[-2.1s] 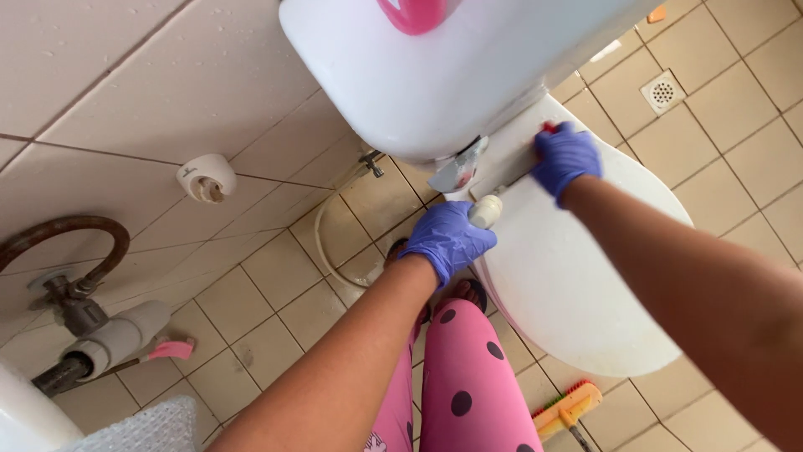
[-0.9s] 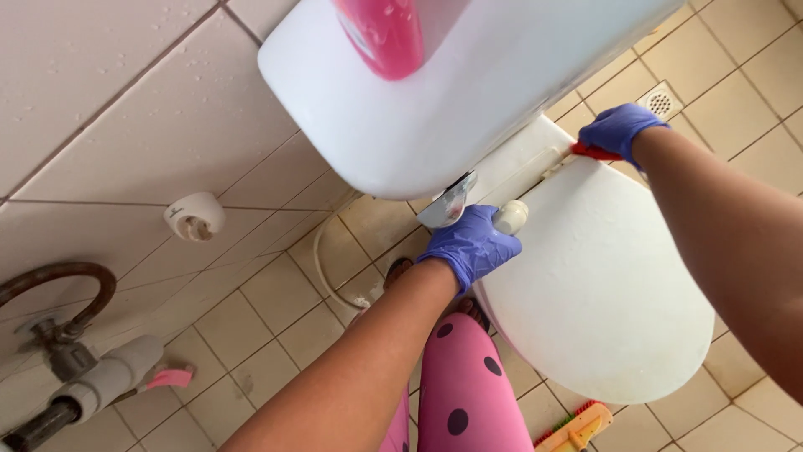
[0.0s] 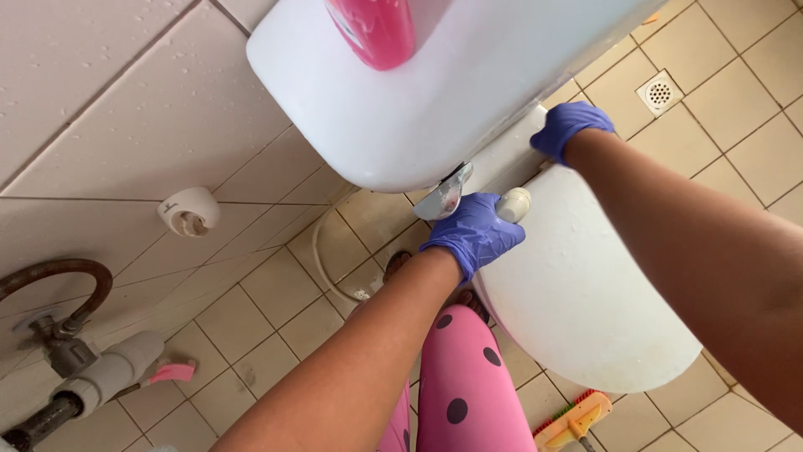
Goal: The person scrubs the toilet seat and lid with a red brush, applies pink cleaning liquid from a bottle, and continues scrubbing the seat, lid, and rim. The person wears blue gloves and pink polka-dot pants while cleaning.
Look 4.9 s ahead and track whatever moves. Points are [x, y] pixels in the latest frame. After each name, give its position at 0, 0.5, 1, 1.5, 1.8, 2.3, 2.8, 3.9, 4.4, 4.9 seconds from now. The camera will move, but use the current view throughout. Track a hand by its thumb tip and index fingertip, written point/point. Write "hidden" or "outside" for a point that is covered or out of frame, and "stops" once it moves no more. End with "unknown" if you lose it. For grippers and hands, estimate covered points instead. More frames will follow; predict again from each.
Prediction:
red scrub brush: [547, 161] [510, 162] [554, 191] [630, 280] [658, 319] [705, 412] outside outside [721, 447] [653, 374]
white bidet sprayer: [511, 207] [502, 208] [471, 220] [502, 284] [518, 302] [481, 382] outside outside [751, 437] [692, 329]
left hand: [513, 230]/[507, 229] [505, 225]/[497, 225] [478, 219]/[467, 222] [511, 311]/[492, 294] [533, 341]/[508, 313] [508, 444]/[472, 389] outside outside outside/[720, 447] [693, 366]/[671, 344]
right hand: [541, 139]/[560, 132] [504, 174]/[517, 164] [536, 216]/[548, 189] [609, 300]/[626, 271] [634, 341]/[650, 305] outside/[685, 389] outside outside [704, 440]/[701, 431] [640, 366]/[640, 364]

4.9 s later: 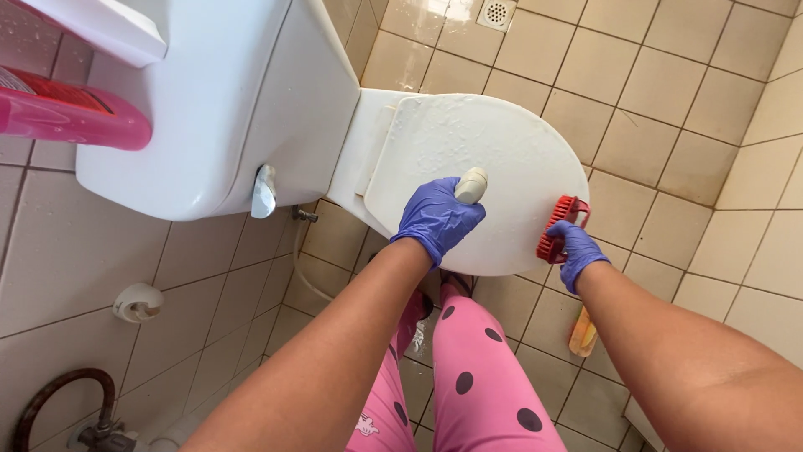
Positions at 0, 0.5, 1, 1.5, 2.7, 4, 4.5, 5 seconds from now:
red scrub brush: [562, 227] [583, 237] [463, 258] [113, 194] [363, 315] [162, 172] [113, 218] [3, 68]
white bidet sprayer: [470, 187] [417, 204] [222, 399] outside outside hidden hidden hidden
white toilet lid: [474, 183] [481, 188] [387, 212] [197, 148] [111, 191] [105, 246] [23, 259] [86, 274]
left hand: [479, 214]/[473, 206] [440, 222]/[434, 215] [337, 338]/[333, 314] [269, 395]/[271, 365] [177, 347]/[192, 329] [56, 451]/[103, 398] outside outside
right hand: [543, 228]/[555, 225] [563, 247]/[572, 228] [449, 321]/[447, 242] [70, 310]/[130, 220] [311, 372]/[356, 294] [69, 194]/[197, 123] [31, 308]/[117, 180] outside

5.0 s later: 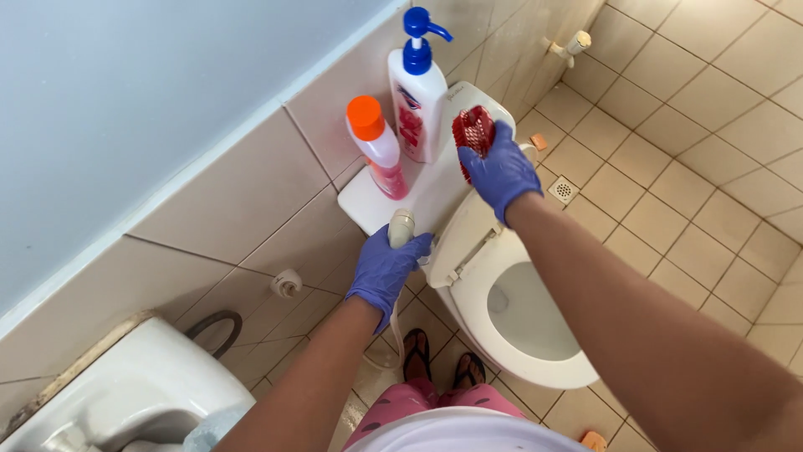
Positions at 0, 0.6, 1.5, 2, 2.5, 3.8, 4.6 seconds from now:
red scrub brush: [474, 138] [463, 123] [450, 121] stops
white bidet sprayer: [400, 230] [266, 280] [243, 290] [258, 279] stops
white toilet lid: [477, 216] [481, 194] stops
pink cleaner bottle: [383, 158] [383, 158] [383, 158] [379, 154] [409, 239] [554, 314] [568, 331]
orange bottle cap: [365, 117] [365, 117] [365, 117] [367, 115] [424, 161] [556, 250] [555, 242]
left hand: [436, 238]/[422, 242] [301, 270]/[293, 275] [269, 275]/[256, 279] [321, 279]/[318, 295] [414, 153]/[418, 128] [582, 274]/[576, 240] [577, 230]/[540, 236]
right hand: [454, 149]/[491, 129] [452, 144]/[473, 101] [401, 176]/[409, 134] [343, 163]/[373, 135] [393, 230]/[409, 195] [538, 317]/[542, 274] [552, 327]/[558, 283]

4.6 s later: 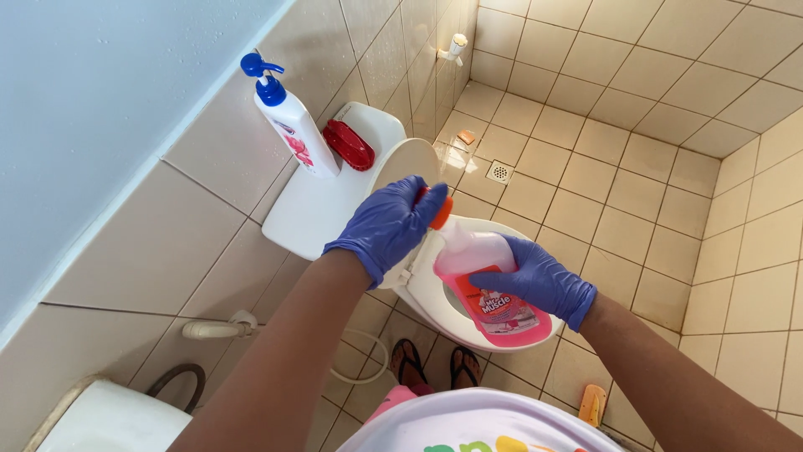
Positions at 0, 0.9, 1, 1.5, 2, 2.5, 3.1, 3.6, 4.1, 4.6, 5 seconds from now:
pink cleaner bottle: [492, 286] [457, 261] [456, 260] [445, 235] [447, 198] [459, 174] [461, 168] [431, 224] [418, 254] [413, 297] [438, 286]
orange bottle cap: [435, 208] [375, 291] [373, 295] [357, 307] [353, 311] [345, 311] [340, 312] [343, 316] [339, 284] [351, 241] [391, 234]
left hand: [443, 192]/[428, 208] [375, 265]/[385, 256] [373, 269]/[383, 260] [355, 283]/[367, 273] [348, 287]/[361, 277] [340, 286]/[353, 278] [331, 287]/[344, 280] [335, 292]/[346, 283] [331, 264]/[338, 258] [368, 240]/[352, 210] [404, 247]/[395, 198]
right hand: [466, 284]/[466, 246] [426, 259]/[426, 235] [424, 257]/[423, 235] [410, 235]/[413, 219] [411, 199]/[417, 184] [427, 163]/[434, 158] [435, 158]/[439, 151] [397, 232]/[402, 212] [392, 258]/[399, 232] [385, 307]/[389, 256] [409, 290]/[413, 234]

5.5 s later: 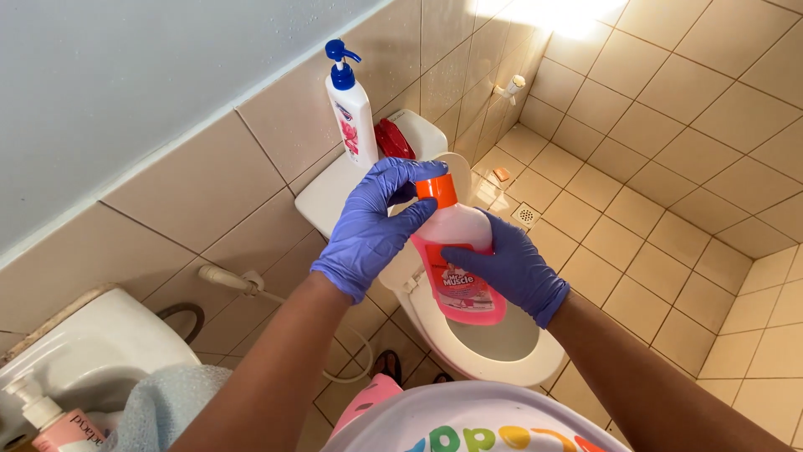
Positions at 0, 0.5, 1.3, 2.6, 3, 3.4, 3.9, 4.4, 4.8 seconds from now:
red scrub brush: [394, 142] [394, 142] [394, 142] [394, 142] [404, 125] [471, 102] [412, 174] [415, 173] [420, 166]
white toilet lid: [423, 220] [423, 220] [423, 220] [423, 220] [423, 220] [428, 198] [426, 190] stops
pink cleaner bottle: [458, 262] [451, 266] [364, 249] [311, 131] [326, 117] stops
orange bottle cap: [437, 190] [430, 194] [297, 186] [302, 100] [305, 80] stops
left hand: [440, 199]/[439, 164] [405, 203]/[373, 157] [330, 193]/[311, 172] [316, 125]/[317, 136] [352, 164]/[345, 167] [385, 200]/[389, 190] [394, 178]/[401, 161] stops
right hand: [443, 262]/[459, 220] [435, 260]/[445, 221] [341, 245]/[358, 203] [316, 131]/[317, 99] [396, 146]/[410, 93] [448, 115]/[494, 93] [408, 163]/[438, 160] [406, 174]/[438, 159] [413, 164]/[447, 151]

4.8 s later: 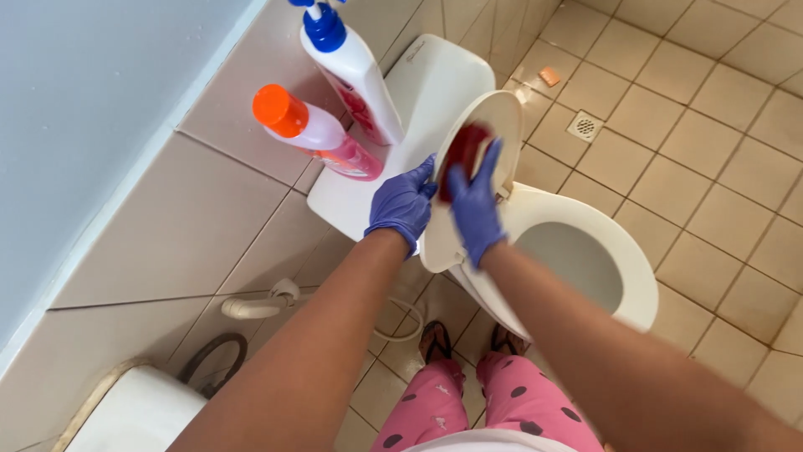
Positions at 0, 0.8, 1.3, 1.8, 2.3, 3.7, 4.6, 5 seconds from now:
red scrub brush: [464, 161] [501, 120] [468, 154] [445, 273] [440, 275] [504, 156] [485, 151] [472, 159]
white toilet lid: [470, 181] [465, 174] [471, 169] [474, 163] [472, 175] [461, 163] [468, 166] [469, 165]
left hand: [431, 185]/[433, 159] [436, 182]/[436, 150] [435, 180]/[431, 151] [438, 174]/[438, 145] [439, 174]/[437, 143] [426, 167]/[426, 136] [432, 162]/[428, 133] [431, 162]/[428, 133]
right hand: [455, 162]/[499, 134] [509, 110]/[533, 113] [460, 167]/[500, 129] [440, 275]/[459, 247] [435, 275]/[457, 249] [532, 181]/[524, 163] [474, 156]/[518, 144] [463, 162]/[504, 152]

